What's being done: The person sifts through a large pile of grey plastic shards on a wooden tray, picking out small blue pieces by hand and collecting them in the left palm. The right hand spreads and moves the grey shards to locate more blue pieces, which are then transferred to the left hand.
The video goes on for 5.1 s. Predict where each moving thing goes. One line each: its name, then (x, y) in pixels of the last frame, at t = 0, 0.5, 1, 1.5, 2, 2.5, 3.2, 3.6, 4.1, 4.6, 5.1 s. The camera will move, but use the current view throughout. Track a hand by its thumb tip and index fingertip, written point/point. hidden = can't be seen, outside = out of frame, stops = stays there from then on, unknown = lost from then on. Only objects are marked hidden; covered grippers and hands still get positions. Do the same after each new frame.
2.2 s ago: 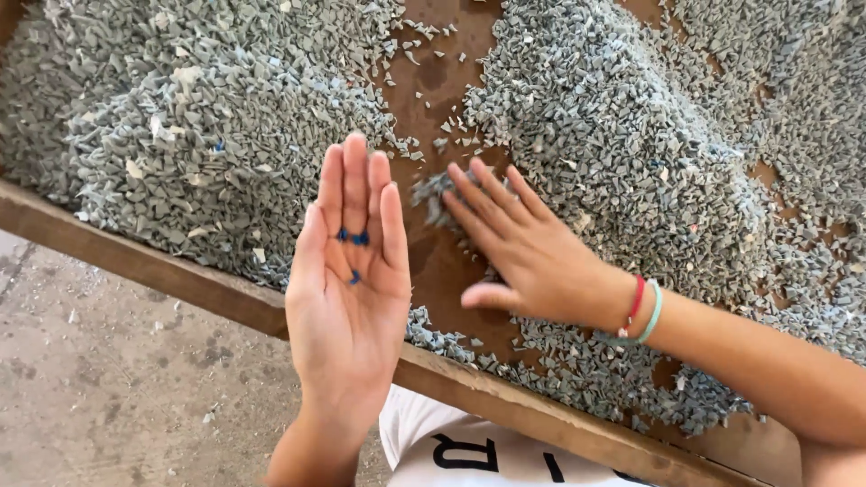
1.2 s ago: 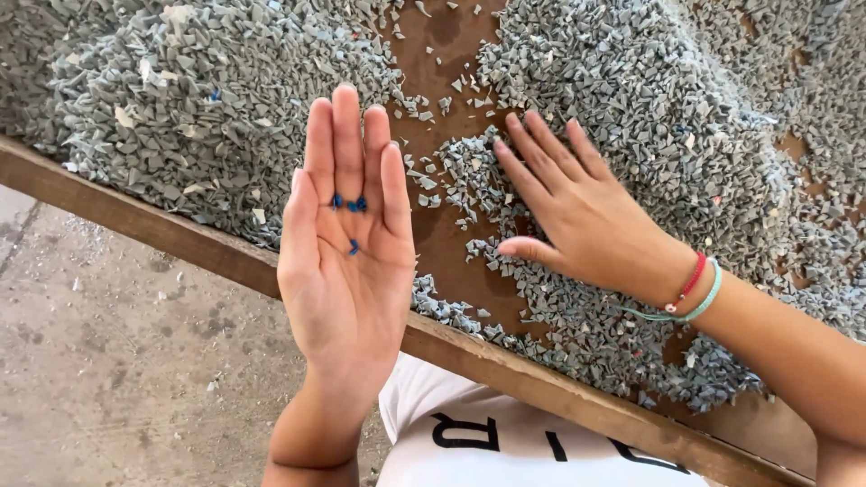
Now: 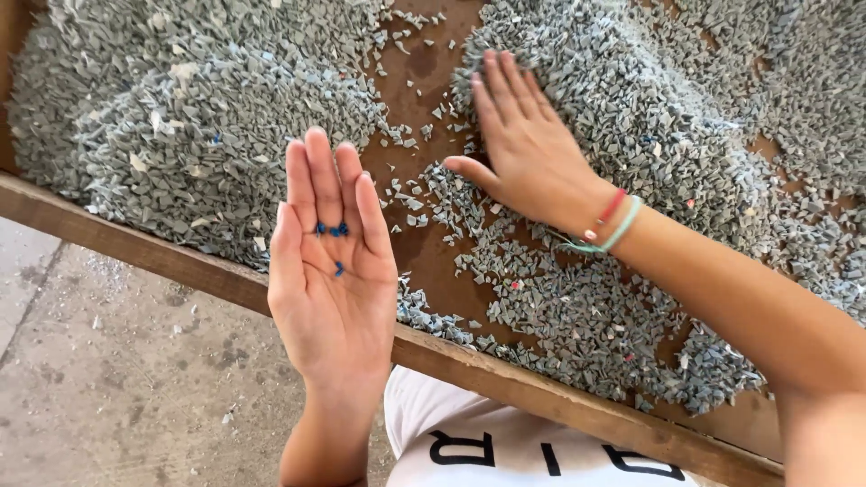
bunch of small blue plastic pieces: (333, 237) (334, 230) (331, 232) (329, 234) (340, 240) (587, 338) (379, 217) (334, 217) (323, 219) (321, 218) (423, 245)
left hand: (286, 210)/(297, 146) (289, 205)/(300, 145) (284, 206)/(303, 149) (281, 209)/(301, 151) (298, 208)/(318, 150) (593, 288)/(642, 269) (349, 182)/(379, 137) (291, 184)/(313, 137) (281, 192)/(303, 147) (276, 192)/(301, 146) (401, 192)/(444, 158)
right hand: (442, 164)/(471, 73) (462, 312)/(431, 210) (484, 117)/(469, 98) (469, 124)/(469, 110) (491, 101)/(498, 102) (646, 379)/(656, 373) (514, 144)/(526, 65) (371, 103)/(400, 3) (488, 55)/(478, 44) (489, 35)/(498, 30) (460, 231)/(463, 218)

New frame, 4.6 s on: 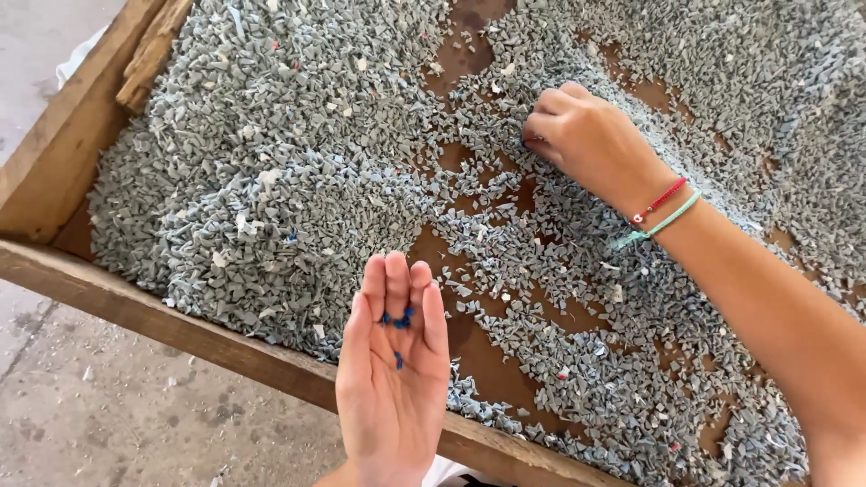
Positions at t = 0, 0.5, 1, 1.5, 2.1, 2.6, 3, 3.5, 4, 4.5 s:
bunch of small blue plastic pieces: (398, 326) (486, 348) (433, 332) (433, 331) (451, 331) (486, 348) (405, 312) (404, 327) stops
left hand: (358, 301)/(382, 259) (469, 300)/(503, 265) (408, 298)/(438, 256) (399, 301)/(432, 261) (428, 300)/(452, 257) (463, 306)/(495, 280) (373, 280)/(396, 248) (368, 295)/(395, 269) (370, 296)/(396, 272) (366, 299)/(391, 278)
right hand: (530, 145)/(537, 141) (540, 352)/(546, 345) (484, 128)/(477, 113) (462, 107)/(470, 96) (510, 273)/(508, 262) (579, 325)/(560, 319) (511, 93)/(534, 46) (418, 157)/(448, 79) (458, 279)/(436, 202) (560, 79)/(550, 71)

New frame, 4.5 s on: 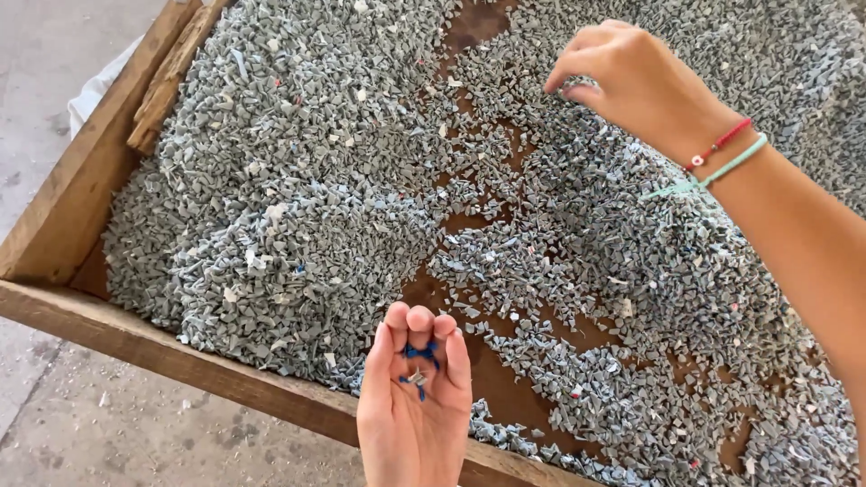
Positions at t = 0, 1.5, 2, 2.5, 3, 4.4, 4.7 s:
bunch of small blue plastic pieces: (418, 361) (423, 358) (422, 365) (414, 370) (405, 380) (416, 367) (414, 370)
left hand: (382, 332)/(406, 310) (391, 328)/(387, 307) (391, 340)/(384, 320) (378, 352)/(369, 329) (366, 360)/(361, 337) (375, 340)/(378, 332) (373, 342)/(379, 336)
right hand: (566, 101)/(555, 94) (688, 364)/(666, 317) outside/(632, 393) (590, 365)/(585, 270) (619, 486)/(584, 394) (511, 408)/(480, 302) (565, 473)/(519, 383)

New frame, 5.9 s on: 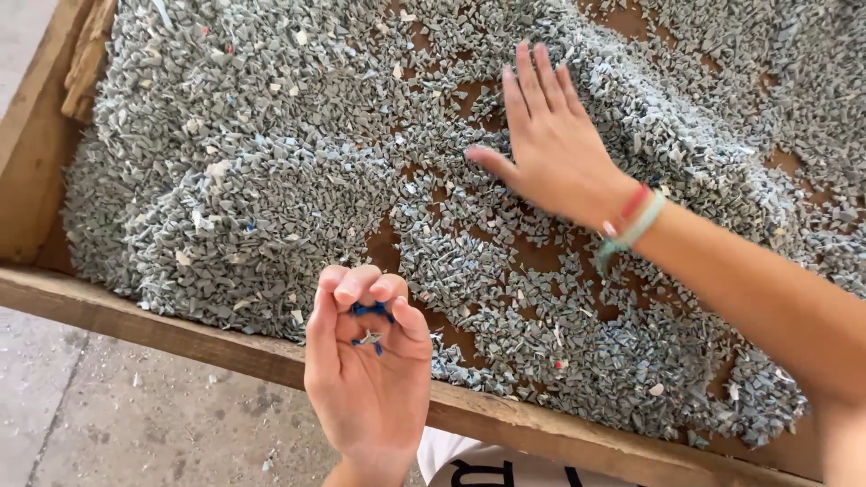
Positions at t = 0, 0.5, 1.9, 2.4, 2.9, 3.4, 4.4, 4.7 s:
bunch of small blue plastic pieces: (369, 321) (369, 318) (375, 338) (376, 339) (371, 341) (409, 317) (427, 309) (372, 326)
left hand: (328, 292)/(337, 294) (328, 290)/(334, 287) (335, 308)/(347, 309) (334, 308)/(347, 310) (332, 309)/(346, 311) (390, 276)/(416, 230) (403, 271)/(415, 243) (335, 291)/(350, 249)
right hand: (463, 159)/(504, 70) (405, 218)/(404, 123) (532, 36)/(533, 37) (544, 51)/(542, 51) (535, 48)/(537, 44) (538, 146)/(540, 137) unknown

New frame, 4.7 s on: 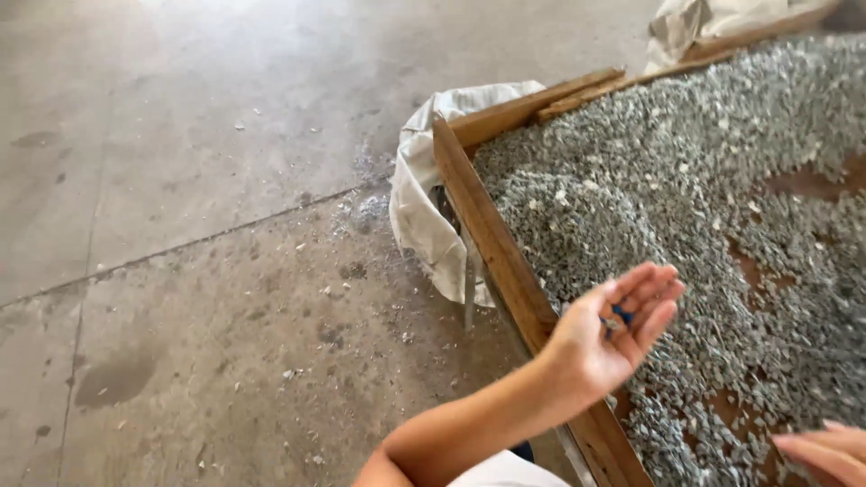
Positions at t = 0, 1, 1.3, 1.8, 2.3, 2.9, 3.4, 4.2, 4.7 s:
bunch of small blue plastic pieces: (618, 318) (583, 245) (584, 243) (581, 230) (575, 238) (569, 243) (570, 241) (579, 234) (597, 263)
left hand: (621, 282)/(656, 269) (607, 221)/(640, 237) (609, 215)/(644, 232) (610, 207)/(644, 224) (607, 217)/(639, 236) (595, 223)/(628, 242) (596, 221)/(629, 240) (609, 212)/(646, 235) (611, 243)/(649, 262)
right hand: (805, 480)/(778, 439) (706, 277)/(755, 251) (732, 295)/(780, 270) (713, 243)/(749, 226) (806, 256)/(833, 244) (832, 239)/(846, 233) (850, 224)/(857, 223) (862, 226)/(852, 235) (670, 234)/(668, 271)

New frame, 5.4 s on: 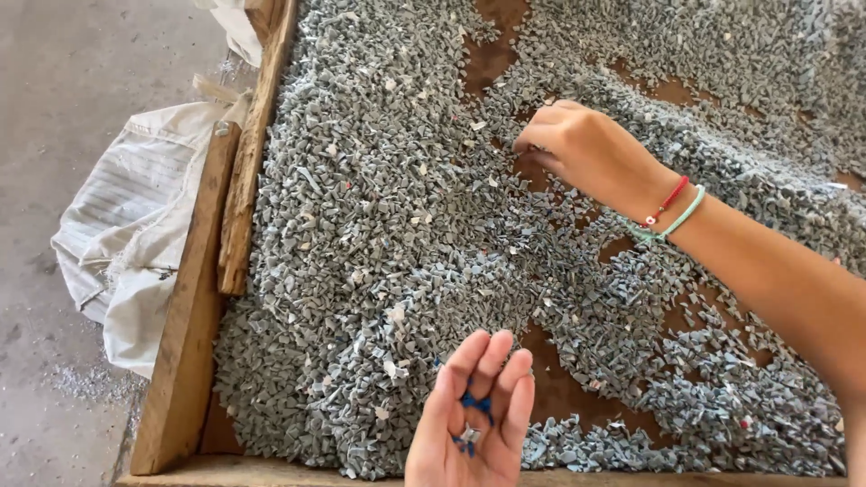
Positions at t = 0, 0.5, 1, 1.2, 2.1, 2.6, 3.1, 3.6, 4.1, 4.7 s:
bunch of small blue plastic pieces: (474, 414) (474, 411) (474, 411) (473, 411) (492, 404) (466, 423) (452, 430) (448, 423) hidden hidden
left hand: (441, 373)/(480, 336) (439, 373)/(478, 336) (443, 375)/(484, 340) (443, 375)/(484, 339) (489, 361)/(534, 330) (436, 383)/(476, 359) (417, 400)/(454, 379) (414, 393)/(447, 369) unknown
right hand: (530, 160)/(522, 147) (527, 164)/(520, 154) (552, 150)/(537, 156) (545, 141)/(537, 151) (545, 457)/(450, 405) (507, 145)/(504, 86) (506, 212)/(519, 138) (475, 184)/(490, 109) unknown

